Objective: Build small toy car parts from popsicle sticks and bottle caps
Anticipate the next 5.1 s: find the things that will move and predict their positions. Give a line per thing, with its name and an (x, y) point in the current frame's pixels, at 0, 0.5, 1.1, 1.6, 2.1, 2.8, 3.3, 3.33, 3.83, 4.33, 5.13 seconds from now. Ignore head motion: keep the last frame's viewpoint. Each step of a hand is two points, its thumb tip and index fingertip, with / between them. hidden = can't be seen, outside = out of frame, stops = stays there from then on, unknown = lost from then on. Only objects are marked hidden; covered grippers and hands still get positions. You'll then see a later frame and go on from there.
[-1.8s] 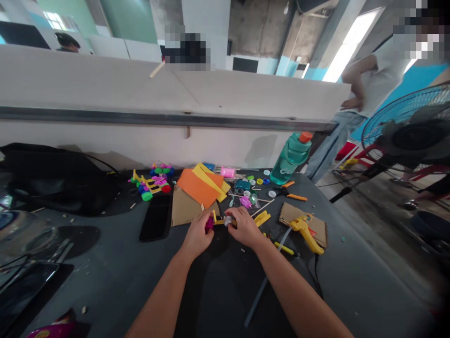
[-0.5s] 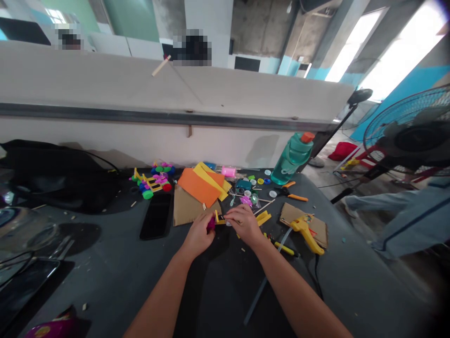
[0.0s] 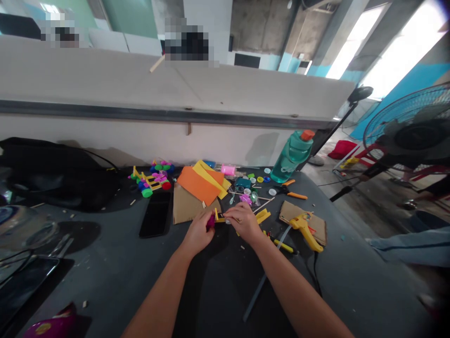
left hand: (210, 227)/(218, 212) (210, 227)/(218, 212) (210, 226)/(218, 212) (209, 226)/(216, 210) (200, 220)/(209, 211) (196, 217)/(202, 208) (195, 217)/(200, 208) (195, 217)/(200, 208) (194, 217)/(199, 206) (194, 216)/(199, 206) (196, 214)/(200, 202)
right hand: (227, 216)/(223, 217) (229, 216)/(225, 210) (228, 216)/(223, 218) (232, 213)/(229, 204) (239, 212)/(236, 218) (290, 194)/(286, 191) (297, 231)/(291, 228) (293, 245)/(286, 241) (276, 213)/(272, 208) (300, 228)/(302, 227) (307, 240)/(311, 240)

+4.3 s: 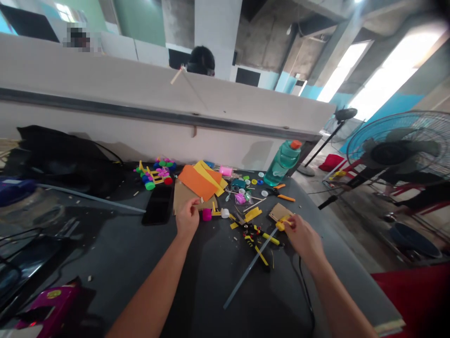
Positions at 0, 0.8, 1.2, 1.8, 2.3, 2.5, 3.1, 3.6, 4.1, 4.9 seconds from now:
small clear bag with purple clay: (240, 198) (240, 198) (240, 198) (240, 198) (243, 197) (246, 200) (234, 232) (230, 228) (232, 229) (236, 227)
left hand: (193, 208)/(198, 199) (195, 206)/(199, 196) (201, 218)/(204, 212) (226, 242)/(234, 245) (228, 242)/(236, 243) (227, 241)/(236, 242) (236, 237)/(233, 221) (235, 231)/(230, 218) (236, 232)/(233, 220) (237, 235)/(230, 218)
right hand: (286, 223)/(287, 222) (292, 235)/(295, 236) (292, 228)/(298, 231) (247, 196)/(252, 193) (250, 197)/(251, 197) (253, 198)/(253, 199) (244, 234)/(240, 230) (249, 237)/(239, 228) (247, 239)/(248, 231) (245, 221)/(245, 225)

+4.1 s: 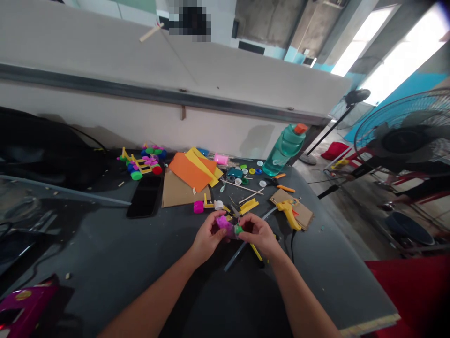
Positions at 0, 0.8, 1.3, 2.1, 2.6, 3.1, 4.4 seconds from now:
small clear bag with purple clay: (224, 223) (230, 220) (231, 187) stops
left hand: (228, 228)/(225, 214) (229, 231)/(223, 212) (227, 232)/(231, 229) (230, 229)/(229, 233) (231, 232)/(230, 231) (232, 230)/(228, 230) (233, 233)/(231, 235)
right hand: (239, 235)/(241, 226) (238, 215)/(238, 219) (244, 193)/(247, 189) (227, 240)/(225, 227) (232, 237)/(226, 227) (231, 238)/(227, 229) (234, 239)/(231, 233)

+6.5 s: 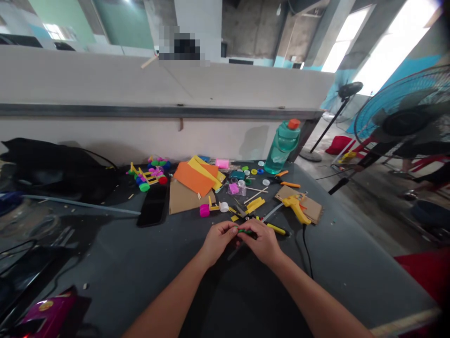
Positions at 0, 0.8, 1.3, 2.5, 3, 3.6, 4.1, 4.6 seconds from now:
green clay lump: (239, 230) (231, 228) (226, 226) (229, 227) (229, 224) stops
left hand: (240, 229)/(240, 230) (238, 231)/(236, 230) (232, 228)/(231, 227) (235, 230)/(233, 224) (232, 225)/(232, 224) (235, 227)/(235, 224) (232, 224)/(233, 224) (232, 224)/(232, 220)
right hand: (241, 233)/(239, 232) (239, 234)/(234, 232) (262, 208)/(261, 205) (243, 193)/(238, 188) (235, 231)/(224, 221) (234, 228)/(229, 223) (235, 227)/(227, 221) (234, 224)/(231, 222)

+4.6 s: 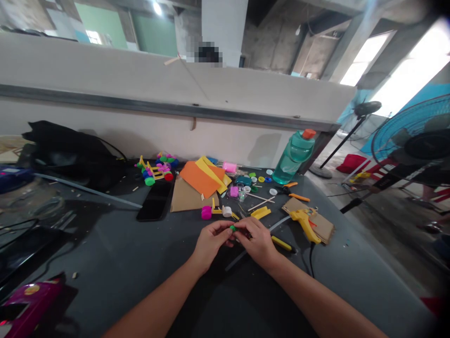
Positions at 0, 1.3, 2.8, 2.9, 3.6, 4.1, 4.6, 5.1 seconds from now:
left hand: (234, 230)/(235, 226) (233, 229)/(234, 230) (230, 225)/(230, 225) (230, 224)/(231, 225) (206, 215)/(229, 213) (204, 216)/(230, 212) (204, 215)/(226, 208) (212, 214)/(218, 206)
right hand: (236, 231)/(234, 228) (233, 234)/(229, 226) (229, 230)/(226, 225) (230, 230)/(227, 226) (207, 273)/(210, 230) (206, 305)/(209, 234) (204, 284)/(208, 223) (219, 244)/(211, 216)

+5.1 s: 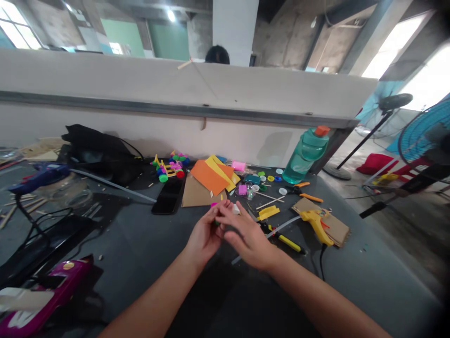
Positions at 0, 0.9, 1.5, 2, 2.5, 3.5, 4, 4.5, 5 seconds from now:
left hand: (220, 210)/(226, 202) (228, 172)/(252, 172) (225, 171)/(238, 162) (220, 172)/(234, 165) (227, 175)/(237, 168) (235, 197)/(250, 188) (221, 204)/(230, 192) (214, 204)/(232, 196) (224, 209)/(227, 204)
right hand: (226, 236)/(219, 210) (221, 186)/(226, 161) (214, 191)/(215, 161) (206, 196)/(212, 166) (217, 189)/(219, 164) (233, 210)/(227, 185) (213, 242)/(206, 207) (218, 225)/(216, 196) (231, 210)/(226, 193)

